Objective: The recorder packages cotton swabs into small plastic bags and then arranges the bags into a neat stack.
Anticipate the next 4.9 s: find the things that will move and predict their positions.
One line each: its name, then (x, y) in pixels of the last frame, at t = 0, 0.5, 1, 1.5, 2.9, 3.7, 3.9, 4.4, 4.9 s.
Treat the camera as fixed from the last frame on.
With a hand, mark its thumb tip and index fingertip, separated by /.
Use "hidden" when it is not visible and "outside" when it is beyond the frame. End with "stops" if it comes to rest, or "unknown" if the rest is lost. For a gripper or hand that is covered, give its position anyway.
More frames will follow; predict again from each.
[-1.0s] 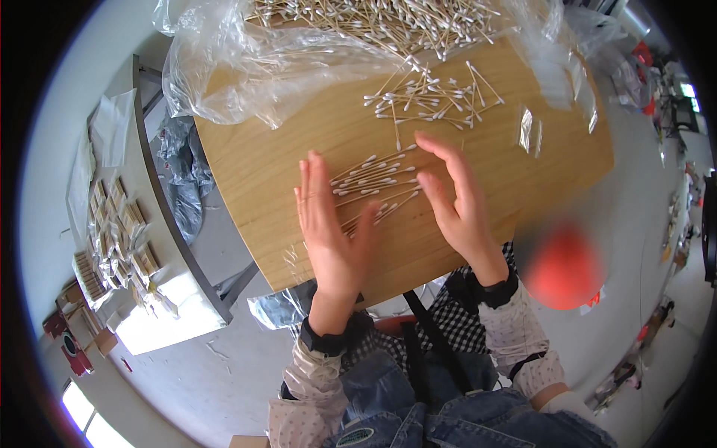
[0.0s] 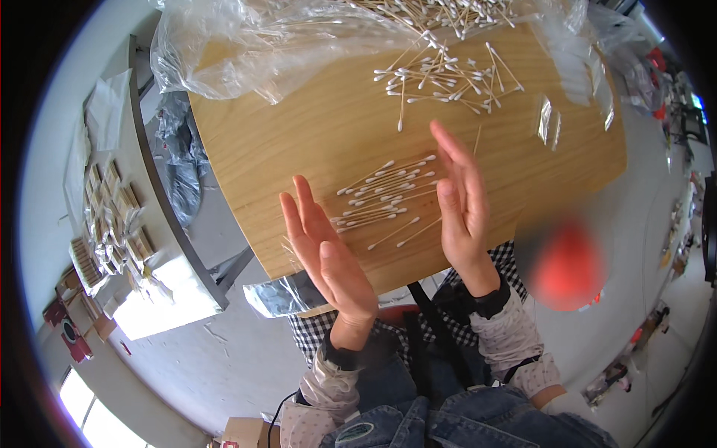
left hand: (326, 238)/(280, 192) (350, 230)/(306, 173) (363, 241)/(309, 187) (445, 242)/(385, 181) (320, 197)/(305, 135) (320, 231)/(297, 156) (348, 224)/(320, 151) (437, 225)/(381, 162) (438, 226)/(380, 160)
right hand: (432, 182)/(442, 131) (402, 225)/(416, 155) (447, 195)/(450, 158) (447, 193)/(443, 171) (461, 171)/(434, 114) (485, 192)/(447, 126) unknown

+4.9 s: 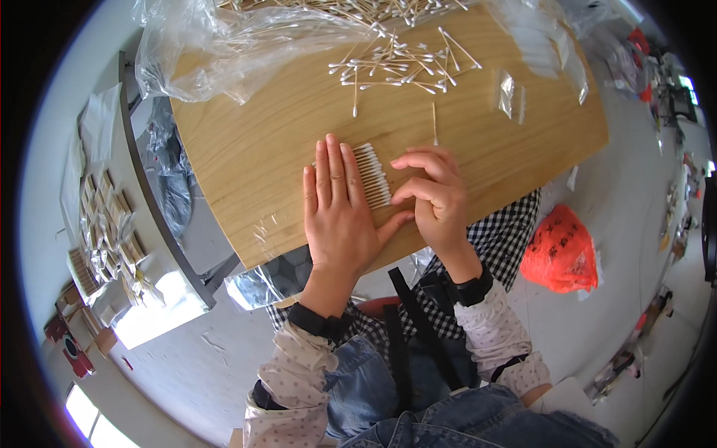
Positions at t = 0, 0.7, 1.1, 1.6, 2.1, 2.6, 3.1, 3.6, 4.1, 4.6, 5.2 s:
row of cotton swabs: (356, 179) (358, 182) (358, 183) (359, 186) (361, 195) (361, 196) (361, 197) (360, 194) (358, 193) (362, 199) (363, 204)
small bunch of cotton swabs: hidden hidden hidden hidden (363, 161) (362, 159) (361, 153) (348, 145) (359, 120) stops
right hand: (413, 188)/(406, 196) (415, 184)/(402, 189) (418, 180)/(401, 186) (415, 177)/(398, 177) (410, 177)/(395, 173) (412, 174)/(392, 167) (404, 170)/(389, 165) (376, 141)/(379, 136) (423, 166)/(398, 139) (450, 171)/(418, 136) (459, 177)/(425, 144)

